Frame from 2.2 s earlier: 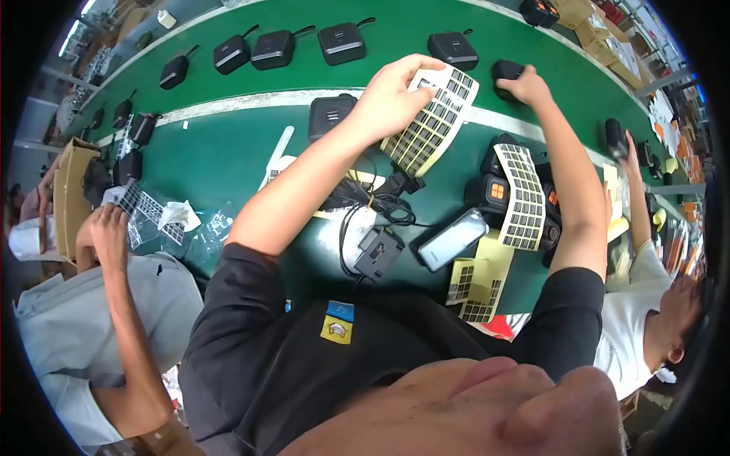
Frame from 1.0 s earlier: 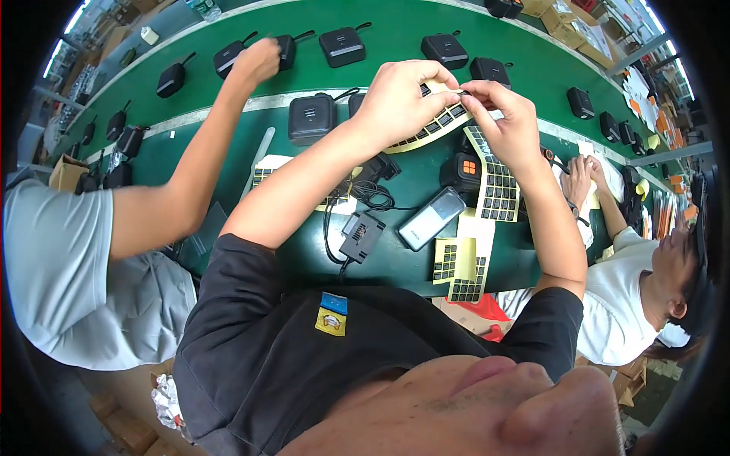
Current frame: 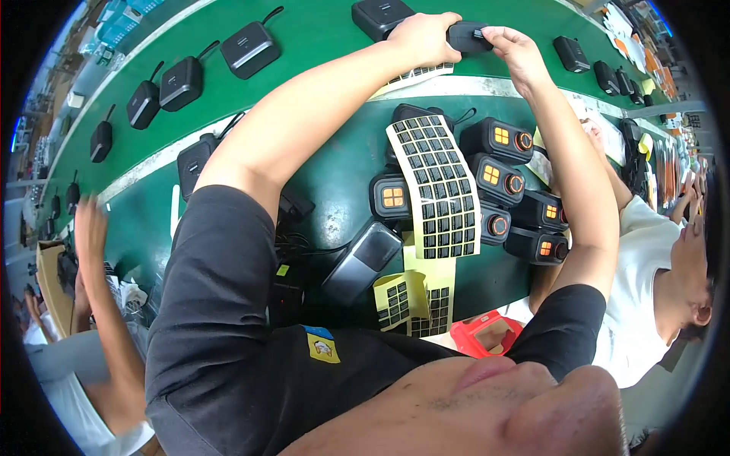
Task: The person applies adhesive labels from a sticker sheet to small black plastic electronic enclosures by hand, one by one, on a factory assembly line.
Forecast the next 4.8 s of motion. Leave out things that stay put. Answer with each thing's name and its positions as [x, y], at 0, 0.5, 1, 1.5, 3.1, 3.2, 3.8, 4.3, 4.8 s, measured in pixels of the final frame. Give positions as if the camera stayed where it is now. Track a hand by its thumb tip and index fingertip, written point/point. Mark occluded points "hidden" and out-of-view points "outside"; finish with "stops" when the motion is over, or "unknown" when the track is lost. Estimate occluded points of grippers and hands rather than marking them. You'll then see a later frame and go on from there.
yellow sticker sheet with black labels: [415, 78] [424, 75] [437, 78] [422, 60] [319, 131] [340, 108] [392, 67] [417, 67] [429, 64]
black plastic enclosure with strap: [469, 36] [474, 37] [485, 39] [502, 41] [589, 119] stops
black plastic enclosure with strap: [382, 17] [382, 17] [382, 17] [382, 17] [382, 17] [382, 17] [453, 32] [459, 32] [463, 29]
left hand: [456, 60]/[455, 27] [466, 57]/[464, 23] [477, 60]/[475, 27] [471, 25]/outside [333, 58]/[334, 45] [382, 41]/[371, 54] [437, 52]/[438, 15] [448, 51]/[442, 19] [455, 49]/[448, 16]
right hand: [483, 32]/[480, 34] [482, 32]/[483, 34] [490, 36]/[498, 36] [509, 53]/[512, 37] [369, 38]/[371, 25] [438, 8]/[436, 5] [473, 27]/[469, 27] [463, 22]/[460, 24] [467, 21]/[470, 22]

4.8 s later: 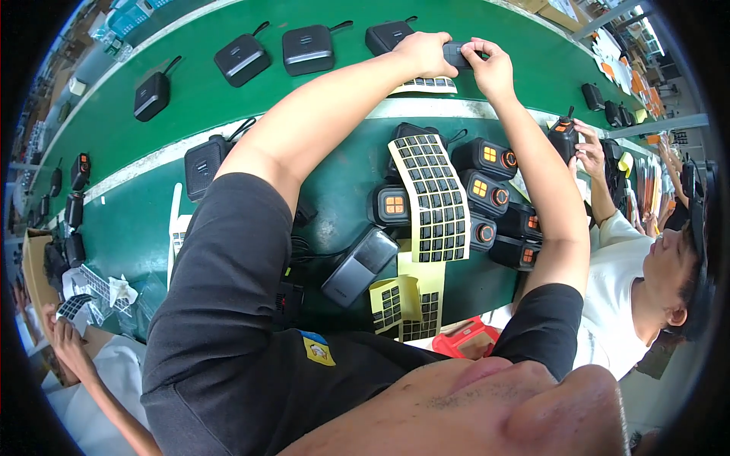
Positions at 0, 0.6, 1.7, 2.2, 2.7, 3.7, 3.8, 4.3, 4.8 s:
yellow sticker sheet with black labels: [424, 85] [400, 94] [251, 161] [298, 113] [325, 144] [419, 96] [422, 96] [435, 93] [453, 91]
black plastic enclosure with strap: [457, 54] [485, 59] [534, 82] stops
black plastic enclosure with strap: [389, 38] [389, 38] [389, 38] [389, 38] [389, 38] [476, 64] [477, 65] [486, 66] [500, 70]
left hand: [450, 73]/[445, 41] [447, 55]/[418, 36] [256, 103]/[267, 49] [333, 121]/[337, 90] [400, 69]/[392, 58] [459, 78]/[452, 54] [460, 78]/[453, 52] [469, 81]/[463, 50] [481, 81]/[474, 55]
right hand: [462, 47]/[465, 48] [483, 68]/[489, 48] [302, 98]/[297, 47] [365, 108]/[360, 78] [464, 42]/[457, 40] [475, 56]/[472, 57] [476, 55]/[473, 56] [483, 56]/[482, 58] [493, 61]/[498, 53]

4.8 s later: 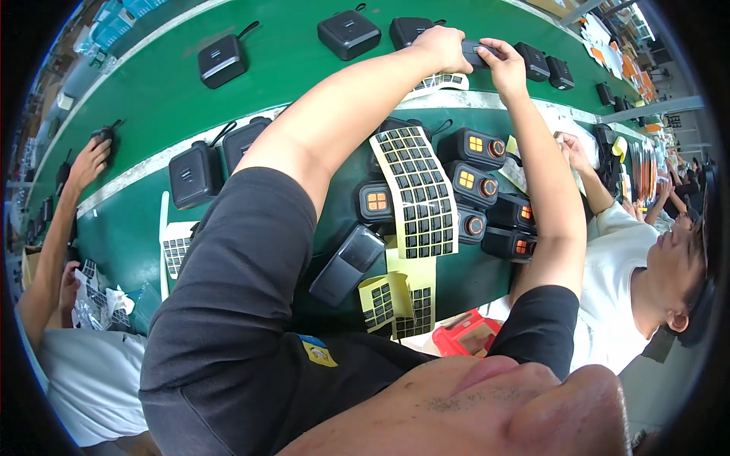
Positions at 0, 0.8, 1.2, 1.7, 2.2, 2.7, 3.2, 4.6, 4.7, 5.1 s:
yellow sticker sheet with black labels: [438, 82] [288, 64] [120, 140] [126, 154] [222, 128] [260, 160] [264, 178] [384, 91] [385, 90] [394, 88]
black plastic enclosure with strap: [477, 54] [468, 44] [561, 113] stops
black plastic enclosure with strap: [412, 32] [412, 32] outside [284, 36] [241, 67] stops
black plastic enclosure with strap: [349, 34] [349, 34] [349, 34] [349, 34] [360, 49] [346, 55] [314, 68] [428, 52] stops
left hand: [466, 70]/[458, 44] outside [80, 83]/[82, 78] [105, 118]/[98, 90] [215, 102]/[225, 73] [284, 107]/[287, 73] [300, 127]/[299, 113] [409, 73]/[413, 37] [416, 71]/[411, 37] [424, 72]/[414, 41]
right hand: [478, 49]/[483, 40] [459, 50]/[469, 31] [373, 13]/outside [172, 63]/[173, 51] [359, 49]/[387, 26] [316, 95]/[308, 59] [334, 120]/[323, 92] [442, 44]/[440, 48] [442, 42]/[439, 44] [437, 41]/[434, 44]

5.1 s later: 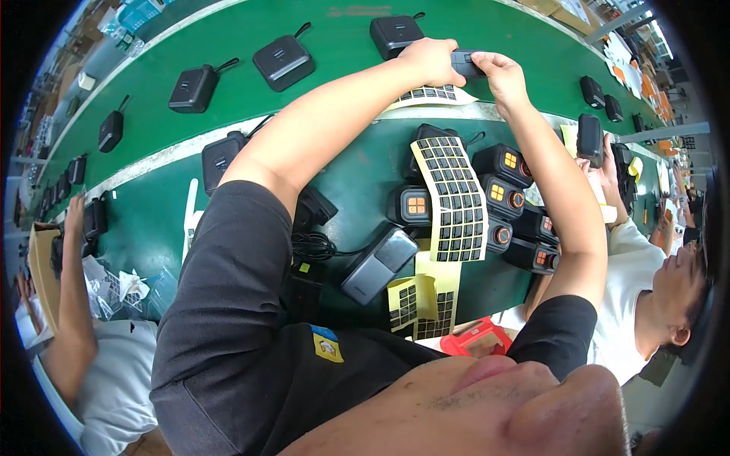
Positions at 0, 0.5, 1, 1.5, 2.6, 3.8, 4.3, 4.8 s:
yellow sticker sheet with black labels: [429, 96] [438, 93] [446, 102] [313, 88] [267, 155] [334, 167] [442, 112] [440, 111]
black plastic enclosure with strap: [467, 64] [468, 61] [485, 71] [582, 148] stops
black plastic enclosure with strap: [396, 35] [396, 35] [396, 35] [400, 40] hidden [422, 57] [462, 52] [486, 68]
left hand: [458, 83]/[450, 52] [466, 82]/[454, 50] [481, 84]/[459, 55] [348, 33]/[325, 46] [275, 127]/[268, 86] [361, 79]/[372, 90] [464, 84]/[461, 47] [471, 84]/[470, 58]
right hand: [473, 54]/[469, 56] [475, 55]/[476, 56] [491, 71]/[487, 55] [434, 47]/[458, 33] [314, 99]/[315, 54] [400, 115]/[402, 102] [484, 58]/[481, 60] [498, 63]/[495, 64]

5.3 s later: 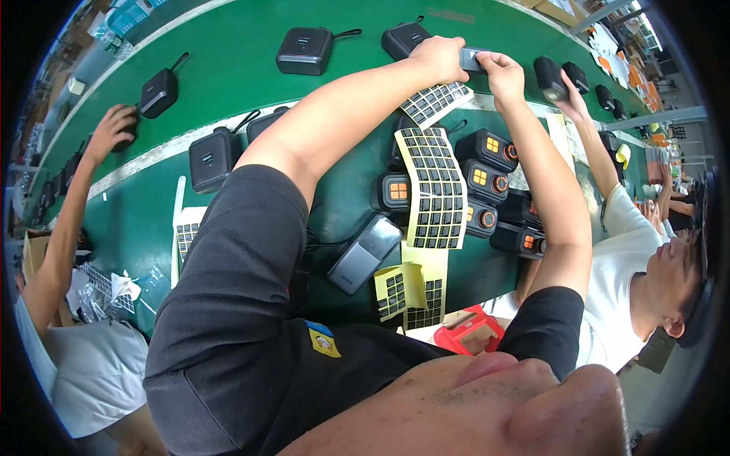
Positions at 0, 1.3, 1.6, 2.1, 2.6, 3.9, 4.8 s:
yellow sticker sheet with black labels: [435, 103] [270, 88] [264, 142] [353, 123] [401, 102] [419, 95] [263, 105]
black plastic enclosure with strap: [405, 41] [405, 41] [405, 41] [405, 41] [437, 46] [464, 51] [483, 51]
black plastic enclosure with strap: [471, 59] [478, 74] [478, 74] [478, 74] [478, 74] hidden hidden
left hand: [462, 77]/[457, 50] [263, 77]/[256, 57] [267, 96]/[280, 64] [403, 60]/[396, 63] [421, 65]/[419, 41] [450, 69]/[444, 46] [255, 116]/[248, 84]
right hand: [476, 54]/[476, 53] [367, 29]/[372, 11] [293, 92]/[291, 60] [447, 26]/[443, 26] [452, 42]/[449, 43] [461, 44]/[472, 37] [366, 42]/[388, 19]

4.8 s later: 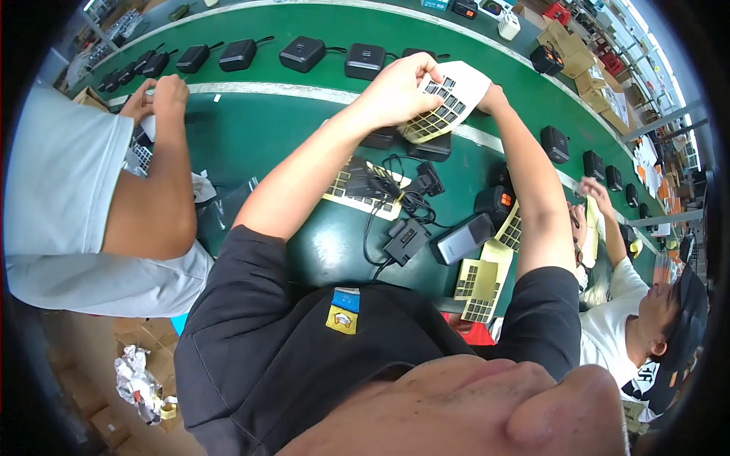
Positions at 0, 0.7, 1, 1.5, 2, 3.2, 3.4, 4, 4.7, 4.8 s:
yellow sticker sheet with black labels: [445, 103] [431, 130] [450, 133] [433, 135] [444, 124] [466, 131] [465, 131] [440, 132] [478, 128] [481, 134]
black plastic enclosure with strap: [465, 95] [465, 95] [465, 95] [467, 102] [480, 105] [498, 110] [498, 113] [509, 115] [533, 121] [533, 121]
left hand: [439, 106]/[439, 86] [435, 117]/[443, 96] [451, 121]/[457, 104] [468, 109]/[460, 99] [473, 112]/[475, 91] [488, 121]/[485, 99] [491, 123]/[482, 97] [455, 82]/[451, 78] [463, 127]/[472, 111] [467, 130]/[475, 116]
right hand: [463, 94]/[480, 83] [444, 123]/[448, 108] [458, 127]/[464, 120] [491, 98]/[488, 100] [498, 100]/[495, 100] [500, 103]/[508, 102] [499, 109]/[500, 100] [476, 116]/[478, 78] [472, 133]/[480, 120] [477, 135]/[483, 125]

